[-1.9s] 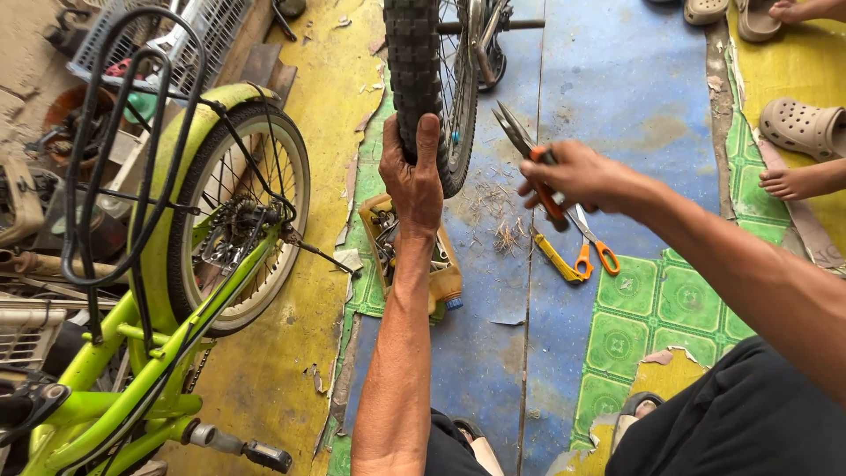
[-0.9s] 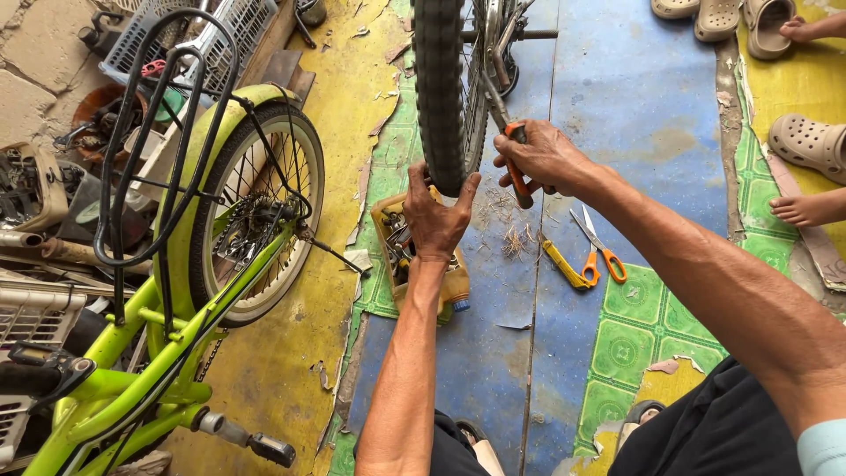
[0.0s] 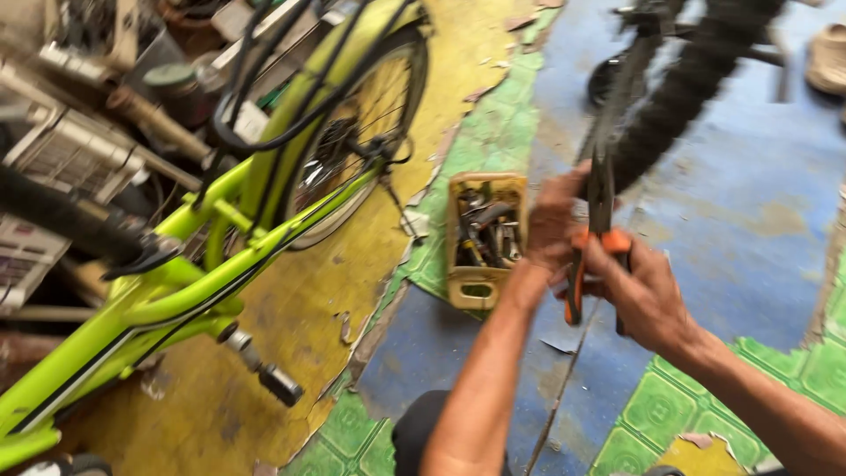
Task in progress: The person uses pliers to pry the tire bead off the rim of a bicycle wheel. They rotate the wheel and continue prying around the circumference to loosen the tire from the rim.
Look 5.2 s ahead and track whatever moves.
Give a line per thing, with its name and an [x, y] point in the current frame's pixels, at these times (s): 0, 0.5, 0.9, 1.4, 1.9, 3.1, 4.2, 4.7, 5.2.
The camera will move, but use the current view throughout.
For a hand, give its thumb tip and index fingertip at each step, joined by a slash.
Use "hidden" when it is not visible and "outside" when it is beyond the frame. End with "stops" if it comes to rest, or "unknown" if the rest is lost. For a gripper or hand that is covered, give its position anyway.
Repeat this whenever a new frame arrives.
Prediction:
orange-handled needle-nose pliers: [599, 238] [570, 97] [587, 93] [582, 102] [587, 100] [537, 221] [676, 146] [667, 125] [663, 118]
bicycle wheel with knobby black tire: [674, 86] [663, 105] [662, 103] [660, 105] [658, 102] [669, 82] [723, 52] [737, 59] [722, 50]
left hand: [605, 206]/[590, 169] [605, 225]/[598, 211] [598, 219]/[584, 191] [595, 219]/[580, 185] [596, 215]/[580, 185] [646, 201]/[592, 144] [641, 168]/[608, 140] [657, 158]/[626, 131] [647, 161]/[616, 132]
right hand: [596, 238]/[575, 236] [571, 85]/[558, 93] [588, 81]/[576, 92] [582, 91]/[569, 102] [587, 86]/[576, 96] [508, 233]/[508, 208] [672, 160]/[680, 161] [676, 148]/[699, 110] [673, 143]/[701, 96]

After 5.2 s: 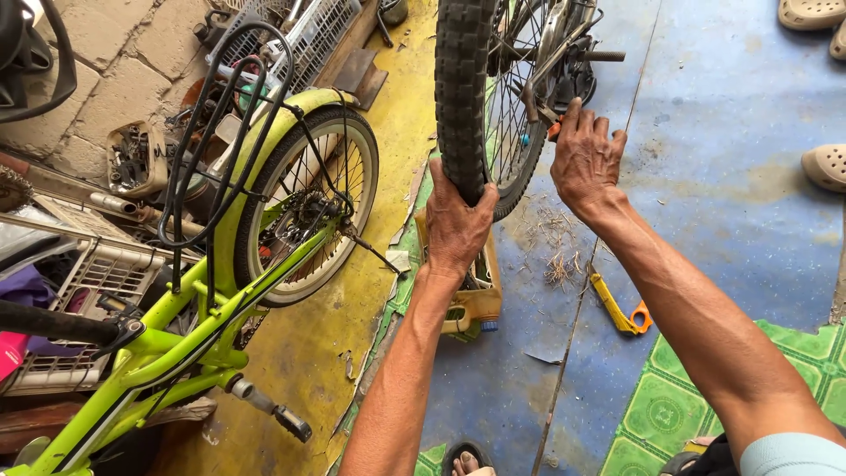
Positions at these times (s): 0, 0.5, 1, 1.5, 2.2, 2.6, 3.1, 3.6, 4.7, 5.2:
orange-handled needle-nose pliers: [555, 127] [553, 131] [552, 144] [555, 158] [527, 141] [528, 142] [525, 153] [524, 138] [545, 202] [589, 225]
bicycle wheel with knobby black tire: [489, 90] [489, 99] [485, 102] [483, 110] [481, 113] [478, 114] [479, 114] [478, 117] [481, 123] [482, 124]
right hand: [573, 147]/[582, 99] [555, 142]/[565, 134] [552, 156]/[562, 149] [542, 173]/[554, 185] [514, 143]/[512, 155] [514, 149]/[517, 168] [513, 157]/[513, 169] [515, 140]/[515, 154] [527, 211]/[534, 224] [574, 230]/[578, 246]

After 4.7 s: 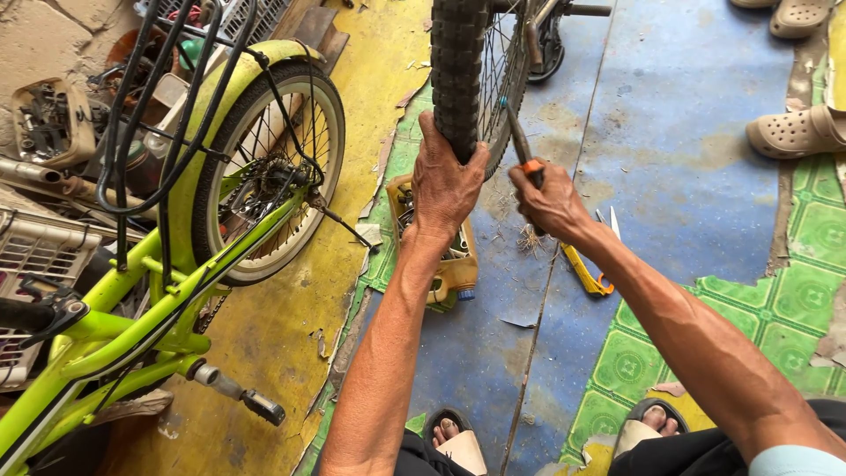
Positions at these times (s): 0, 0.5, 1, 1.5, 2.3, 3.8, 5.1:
orange-handled needle-nose pliers: [529, 163] [569, 187] [519, 122] [512, 100] [518, 108] [519, 97] [519, 98]
right hand: [512, 172]/[517, 186] [555, 192]/[557, 209] [507, 123]/[504, 143] [500, 101]/[502, 119] [500, 121]/[503, 139] [502, 103]/[504, 122] [500, 103]/[503, 123]

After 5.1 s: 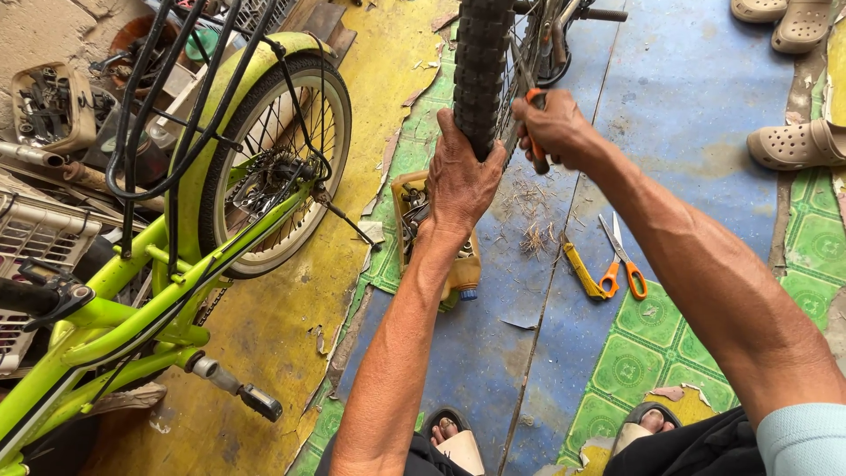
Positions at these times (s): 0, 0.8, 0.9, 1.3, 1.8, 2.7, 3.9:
orange-handled needle-nose pliers: [531, 99] [552, 139] [558, 142] [557, 124] [552, 126] [568, 242] [541, 302]
left hand: [499, 142]/[463, 120] [496, 144]/[463, 127] [498, 151]/[463, 133] [522, 137]/[456, 87] [525, 126]/[456, 73] [497, 151]/[466, 129] [449, 290]/[433, 252]
right hand: [514, 103]/[515, 123] [538, 149]/[538, 170] [542, 148]/[540, 172] [540, 129]/[537, 149] [537, 127]/[532, 148] [559, 248]/[582, 267] [552, 143]/[543, 145]

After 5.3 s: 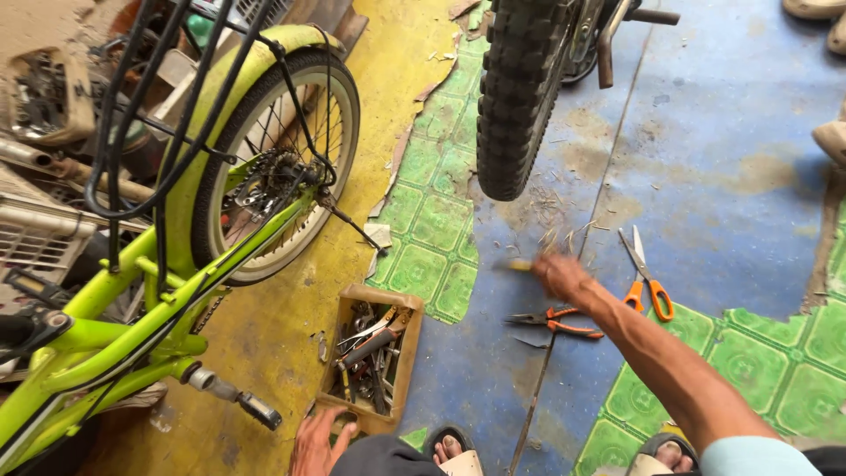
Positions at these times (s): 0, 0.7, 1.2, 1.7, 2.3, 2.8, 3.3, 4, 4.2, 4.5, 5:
bicycle wheel with knobby black tire: [533, 82] [533, 82] [533, 82] [533, 82] [533, 82] [533, 21] [527, 22] [516, 22] stops
yellow cut-open jerrycan of tools: [371, 357] [406, 362] stops
yellow utility knife: [524, 266] [646, 160] [611, 194] [686, 208] [666, 231] [699, 285] stops
orange-handled scissors: [644, 278] [644, 278] [644, 278] [644, 278] [644, 278] [641, 272] [670, 281] [671, 298] stops
left hand: [351, 422]/[343, 404] [375, 316]/[363, 289] [622, 207]/[612, 203] [567, 196]/[560, 198] [656, 223]/[669, 182] [546, 113]/[495, 104] [571, 138]/[491, 110] [588, 141]/[468, 49] [580, 172]/[474, 76] outside outside/[745, 421]
right hand: [543, 269]/[538, 266] [652, 165]/[648, 166] [627, 197]/[617, 175] [712, 216]/[704, 212] [677, 246]/[674, 238] [639, 290]/[665, 276] [663, 268]/[675, 256] [628, 247]/[633, 232] [672, 265]/[665, 236] [692, 327]/[663, 254] unknown

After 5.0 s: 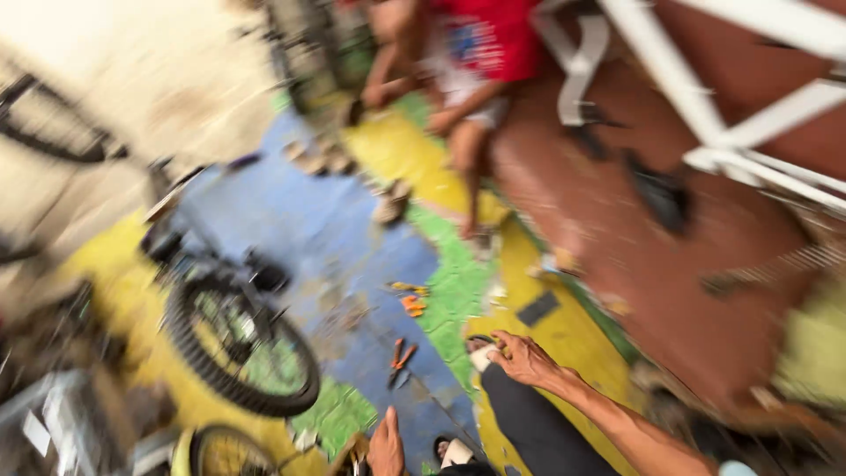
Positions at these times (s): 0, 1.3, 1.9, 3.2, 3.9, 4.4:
left hand: [394, 408]/[390, 403] outside outside outside outside outside
right hand: [490, 349]/[493, 330] outside outside outside outside outside

